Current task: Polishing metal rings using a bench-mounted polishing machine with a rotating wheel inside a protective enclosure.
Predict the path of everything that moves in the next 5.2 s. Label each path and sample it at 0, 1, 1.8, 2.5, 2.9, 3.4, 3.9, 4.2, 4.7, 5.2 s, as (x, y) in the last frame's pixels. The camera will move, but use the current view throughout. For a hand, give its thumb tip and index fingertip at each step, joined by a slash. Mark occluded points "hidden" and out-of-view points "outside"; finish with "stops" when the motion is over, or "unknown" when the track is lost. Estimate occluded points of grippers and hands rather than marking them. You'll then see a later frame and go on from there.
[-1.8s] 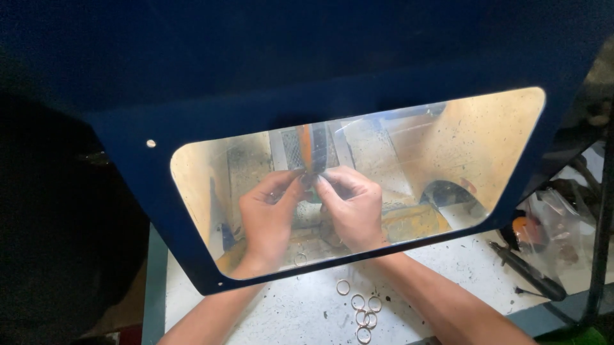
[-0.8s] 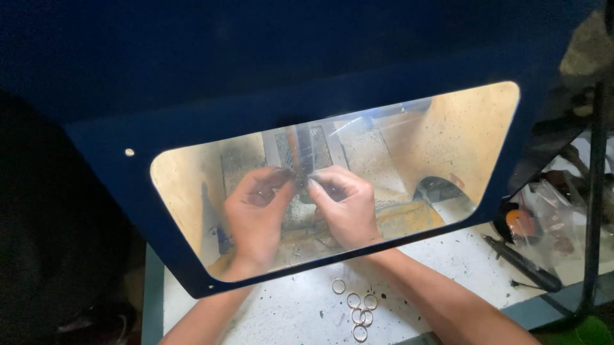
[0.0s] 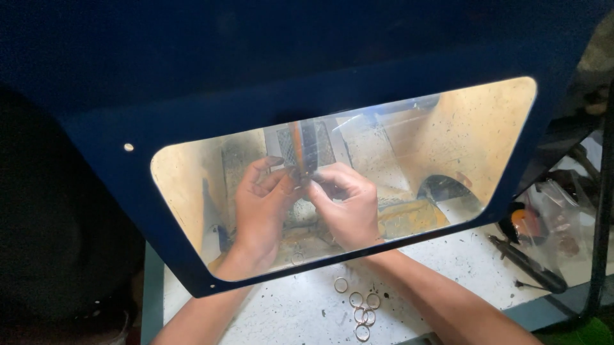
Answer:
silver metal ring: (302, 179) (304, 180) (306, 180) (305, 181) (303, 181) (301, 180) (278, 221) hidden hidden hidden
left hand: (296, 174)/(282, 159) (301, 172)/(291, 154) (301, 173)/(294, 156) (303, 174)/(296, 158) (300, 172)/(295, 160) (296, 170)/(294, 160) (277, 166)/(282, 161) (277, 168)/(284, 162) (282, 168)/(292, 170) (279, 168)/(288, 169)
right hand: (306, 181)/(306, 174) (302, 181)/(302, 179) (305, 179)/(302, 180) (305, 182)/(301, 180) (303, 185)/(299, 180) (301, 185)/(298, 182) (284, 225)/(284, 221) (293, 259)/(293, 253) (290, 261)/(306, 265) (289, 270)/(299, 266)

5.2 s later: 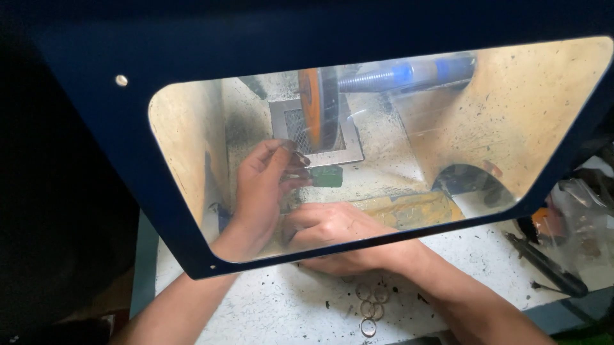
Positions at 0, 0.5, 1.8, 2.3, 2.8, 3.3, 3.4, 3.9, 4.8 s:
silver metal ring: hidden (310, 275) (328, 165) (323, 161) (308, 153) (319, 167) (321, 162) (314, 153) (293, 149)
green polishing compound block: (326, 176) (326, 176) hidden hidden hidden hidden hidden hidden (320, 164)
left hand: (289, 147)/(298, 148) (288, 147)/(297, 150) (319, 173)/(314, 155) (325, 154)/(317, 149) (310, 158)/(304, 146) (318, 170)/(311, 158) (319, 165)/(314, 159) (317, 150)/(311, 145) (294, 157)/(285, 138)
right hand: (294, 257)/(304, 253) (313, 274)/(312, 276) (334, 163)/(335, 149) (323, 152)/(313, 144) (314, 164)/(305, 150) (319, 172)/(314, 159) (318, 166)/(310, 155) (315, 161)/(310, 150) (310, 177)/(320, 155)

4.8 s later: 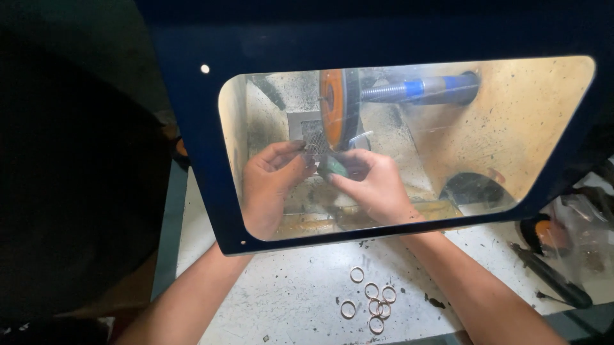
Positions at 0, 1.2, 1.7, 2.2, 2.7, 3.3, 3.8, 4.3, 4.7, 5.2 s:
silver metal ring: (311, 149) (310, 150) (328, 161) (327, 157) (325, 160) (332, 160) (331, 160) (334, 158) (330, 157) (335, 161)
green polishing compound block: (333, 168) (334, 181) hidden hidden hidden hidden hidden hidden hidden hidden
left hand: (311, 157)/(303, 140) (306, 155)/(303, 143) (323, 156)/(321, 146) (328, 154)/(323, 144) (326, 165)/(323, 155) (328, 154)/(325, 153) (326, 160)/(322, 156) (333, 154)/(326, 158) (333, 160)/(325, 151) (333, 159)/(326, 160)
right hand: (324, 179)/(334, 159) (332, 190)/(332, 172) (330, 166)/(323, 159) (330, 162)/(321, 158) (327, 171)/(321, 167) (336, 158)/(327, 154) (332, 169)/(327, 161) (336, 156)/(325, 153) (329, 168)/(325, 160) (339, 160)/(330, 157)

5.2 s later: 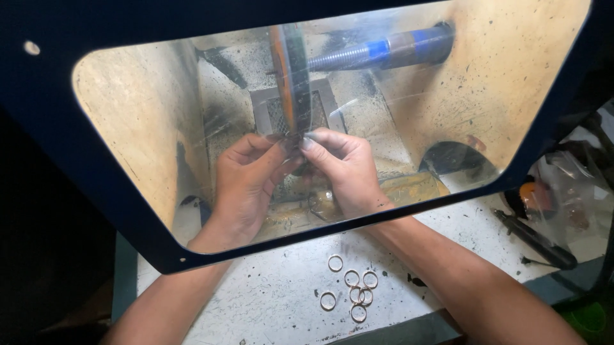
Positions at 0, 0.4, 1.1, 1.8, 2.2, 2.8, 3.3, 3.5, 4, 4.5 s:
right hand: (300, 143)/(291, 141) (292, 147)/(286, 140) (300, 141)/(292, 141) (298, 147)/(292, 147) (294, 145)/(288, 141) (298, 148)/(289, 146) (292, 149)/(286, 143) (291, 155)/(287, 150) (303, 142)/(292, 144) (293, 154)/(291, 150)

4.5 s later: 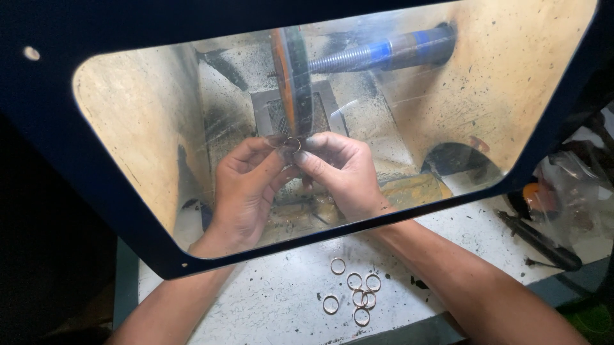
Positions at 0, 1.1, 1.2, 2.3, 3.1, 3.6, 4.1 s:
right hand: (294, 157)/(292, 153) (295, 155)/(290, 149) (296, 153)/(292, 151) (305, 146)/(293, 153) (306, 144)/(293, 149) (300, 150)/(287, 146) (295, 153)/(286, 146)

